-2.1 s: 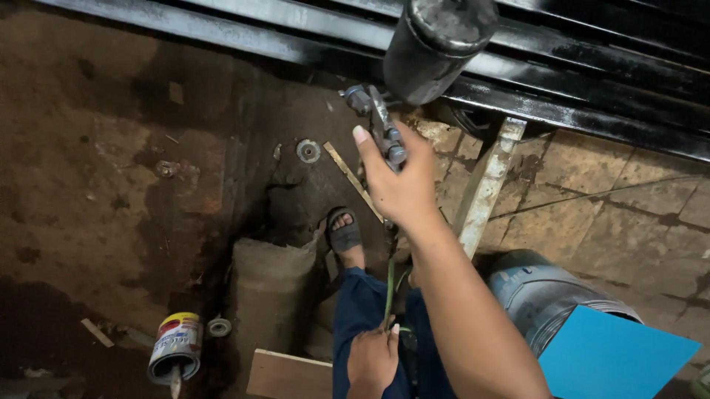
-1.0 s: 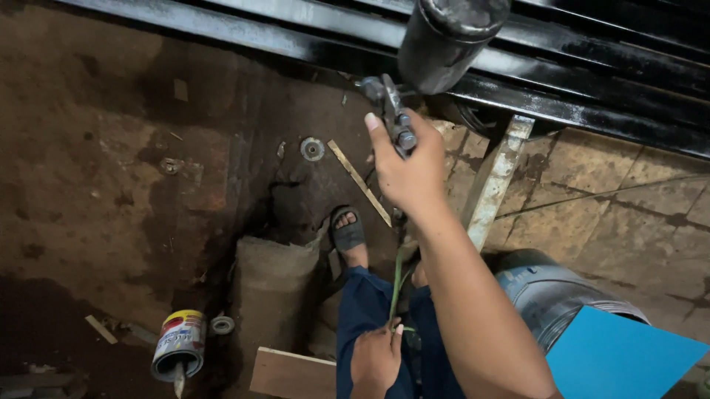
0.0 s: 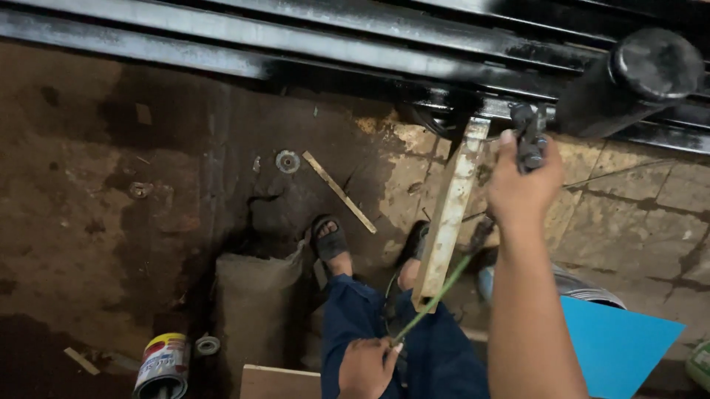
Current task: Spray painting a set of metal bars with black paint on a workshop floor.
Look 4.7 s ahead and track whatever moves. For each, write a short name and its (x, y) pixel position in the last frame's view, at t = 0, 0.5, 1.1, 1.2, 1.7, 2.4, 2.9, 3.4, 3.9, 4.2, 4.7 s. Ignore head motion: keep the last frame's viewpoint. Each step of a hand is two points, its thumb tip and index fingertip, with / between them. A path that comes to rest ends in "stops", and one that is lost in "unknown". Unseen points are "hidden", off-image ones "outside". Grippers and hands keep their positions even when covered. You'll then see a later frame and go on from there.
paint spray gun with black cup: (538, 122) (474, 119) (396, 104) (385, 102) (341, 97) (331, 90) (353, 87) (384, 90) (423, 96) (443, 99) (474, 106)
green air hose: (435, 299) (423, 298) (400, 293) (397, 291) (387, 289) (374, 288) (379, 287) (387, 286) (396, 286) (401, 289) (410, 290)
right hand: (507, 134)/(514, 141) (446, 129)/(451, 141) (377, 121)/(382, 146) (364, 120)/(369, 142) (325, 116)/(335, 141) (311, 108)/(319, 131) (334, 105)/(339, 129) (363, 105)/(366, 124) (401, 108)/(401, 126) (422, 111)/(419, 125) (450, 115)/(448, 137)

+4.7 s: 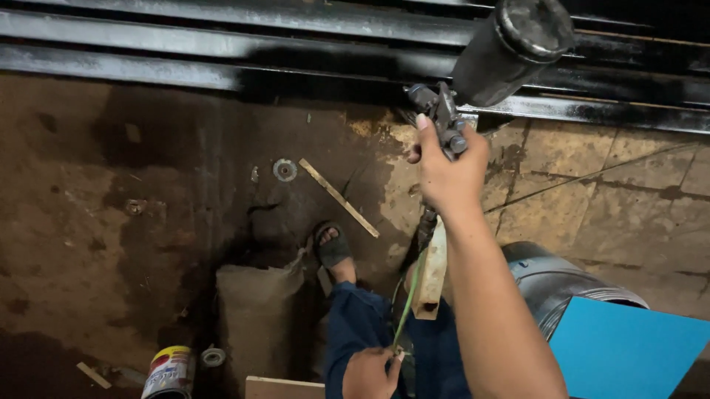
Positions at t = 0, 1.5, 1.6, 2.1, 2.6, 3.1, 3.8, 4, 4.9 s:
paint spray gun with black cup: (446, 104) (497, 116) (483, 113) (433, 113) (348, 104) (282, 87) (323, 78) (333, 80) (407, 87)
green air hose: (410, 297) (434, 305) (433, 303) (418, 301) (391, 299) (376, 291) (378, 289) (380, 290) (399, 291)
left hand: (402, 356)/(392, 367) (407, 358)/(403, 361) (406, 357)/(403, 354) (400, 358)/(392, 375) (391, 355)/(386, 366) (384, 348)/(384, 350) (384, 346)/(384, 345) (385, 345)/(385, 343) (395, 348)/(393, 351)
right hand: (422, 115)/(423, 139) (468, 126)/(471, 146) (457, 125)/(461, 144) (408, 125)/(413, 144) (328, 120)/(343, 153) (258, 110)/(272, 131) (300, 96)/(308, 117) (312, 98)/(318, 117) (383, 101)/(386, 117)

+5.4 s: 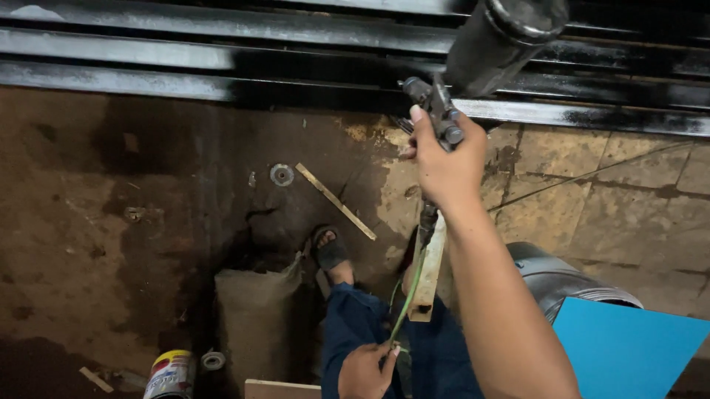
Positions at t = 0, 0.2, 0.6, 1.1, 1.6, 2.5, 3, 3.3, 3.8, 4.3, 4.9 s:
paint spray gun with black cup: (440, 96) (471, 97) (530, 110) (552, 109) (499, 110) (385, 99) (312, 95) (336, 89) (472, 89) (581, 105) (540, 98)
green air hose: (412, 292) (422, 292) (450, 302) (462, 306) (452, 310) (424, 299) (399, 295) (398, 294) (440, 297) (454, 302) (452, 305)
left hand: (397, 347)/(396, 346) (397, 351)/(395, 344) (410, 362)/(409, 364) (420, 367)/(417, 375) (412, 374)/(411, 371) (404, 365)/(403, 371) (397, 360)/(396, 363) (395, 361)/(392, 362) (406, 362)/(404, 368) (417, 363)/(412, 368) (413, 364)/(407, 372)
right hand: (417, 110)/(418, 127) (445, 109)/(445, 131) (502, 118)/(503, 138) (524, 113)/(521, 136) (473, 122)/(471, 134) (367, 115)/(379, 144) (292, 115)/(301, 128) (318, 107)/(336, 136) (449, 103)/(451, 119) (550, 116)/(547, 137) (510, 107)/(511, 128)

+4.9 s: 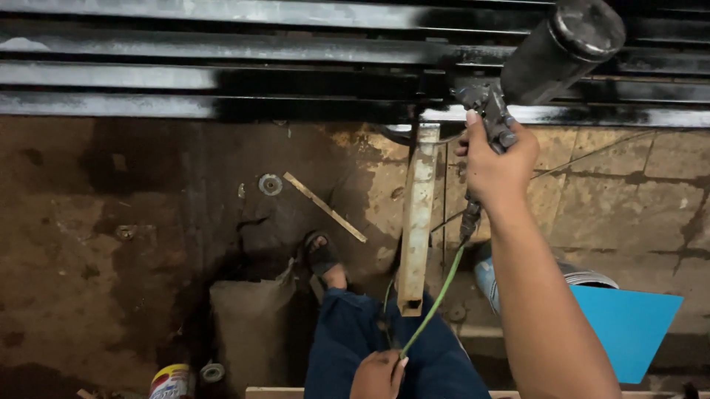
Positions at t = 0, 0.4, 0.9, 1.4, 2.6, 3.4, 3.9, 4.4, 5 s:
paint spray gun with black cup: (496, 103) (452, 99) (386, 96) (322, 94) (248, 93) (316, 84) (390, 82) (466, 84) (554, 83)
green air hose: (439, 298) (433, 296) (416, 290) (395, 290) (372, 281) (390, 282) (408, 284) (428, 286) (450, 281)
left hand: (406, 358)/(401, 366) (402, 358)/(400, 362) (397, 355)/(388, 368) (389, 351)/(389, 356) (380, 346)/(378, 351) (384, 348)/(383, 343) (393, 348)/(388, 356) (402, 347)/(398, 355) (420, 342)/(417, 341)
right hand: (472, 112)/(474, 130) (430, 110)/(433, 128) (367, 111)/(375, 128) (307, 109)/(323, 136) (234, 110)/(252, 135) (301, 101)/(311, 118) (372, 95)/(377, 114) (445, 92)/(448, 117) (528, 91)/(524, 108)

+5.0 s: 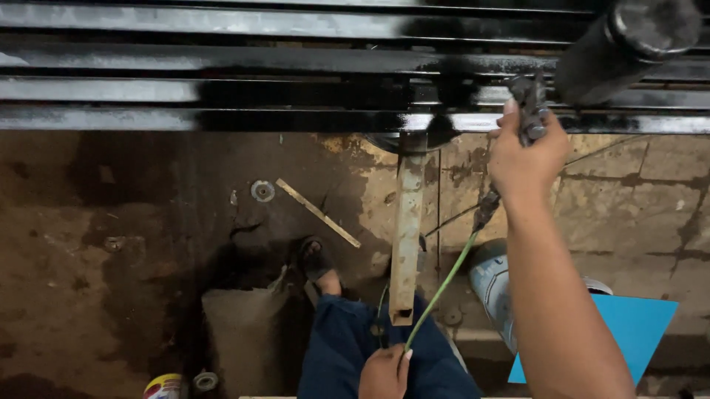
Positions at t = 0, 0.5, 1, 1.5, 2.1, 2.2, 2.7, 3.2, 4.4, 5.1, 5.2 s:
paint spray gun with black cup: (536, 94) (502, 97) (434, 100) (368, 100) (287, 89) (277, 87) (234, 82) (217, 75) (344, 74) (441, 83) (457, 82)
green air hose: (440, 289) (448, 295) (433, 296) (413, 290) (385, 291) (385, 285) (372, 278) (367, 270) (407, 277) (435, 284) (437, 282)
left hand: (410, 351)/(407, 349) (409, 355)/(405, 353) (397, 358)/(396, 359) (386, 357)/(386, 360) (370, 353)/(373, 351) (369, 354)/(372, 350) (361, 346)/(363, 351) (360, 338)/(364, 342) (384, 343)/(384, 357) (404, 346)/(403, 348) (406, 346)/(405, 348)
right hand: (509, 103)/(506, 119) (477, 102)/(475, 125) (412, 109)/(416, 132) (349, 113)/(357, 131) (272, 104)/(287, 129) (263, 104)/(275, 124) (220, 99)/(239, 125) (203, 94)/(221, 114) (329, 90)/(338, 114) (422, 97)/(424, 117) (436, 94)/(440, 109)

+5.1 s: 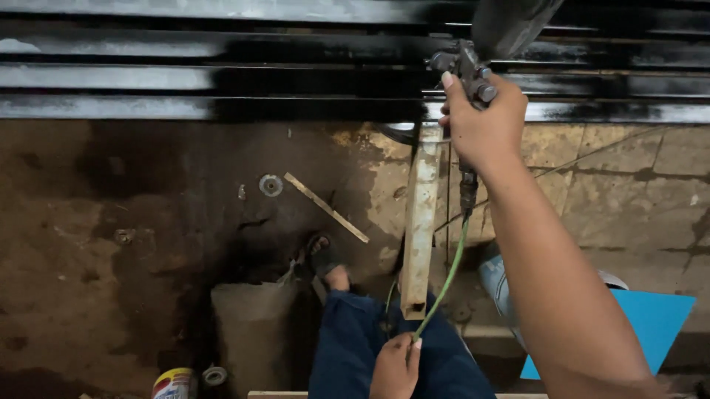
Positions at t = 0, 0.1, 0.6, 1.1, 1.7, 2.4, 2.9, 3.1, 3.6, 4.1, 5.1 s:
paint spray gun with black cup: (469, 61) (485, 61) (506, 63) (468, 63) (418, 59) (343, 52) (297, 46) (281, 47) (256, 43) (301, 46) (500, 68)
green air hose: (450, 276) (452, 275) (455, 277) (446, 276) (432, 273) (410, 266) (395, 263) (392, 262) (388, 257) (399, 261) (456, 276)
left hand: (419, 339)/(418, 341) (421, 338)/(419, 341) (423, 337)/(421, 343) (417, 340)/(414, 350) (406, 337)/(406, 342) (393, 335)/(393, 341) (383, 327)/(381, 341) (381, 326)/(383, 335) (380, 326)/(381, 330) (385, 327)/(387, 330) (423, 340)/(421, 341)
right hand: (448, 76)/(450, 97) (463, 73)/(465, 90) (483, 74)/(482, 91) (446, 75)/(445, 95) (396, 73)/(419, 77) (328, 70)/(337, 100) (284, 64)/(298, 92) (267, 64)/(281, 90) (243, 61)/(259, 88) (287, 62)/(299, 89) (478, 80)/(478, 101)

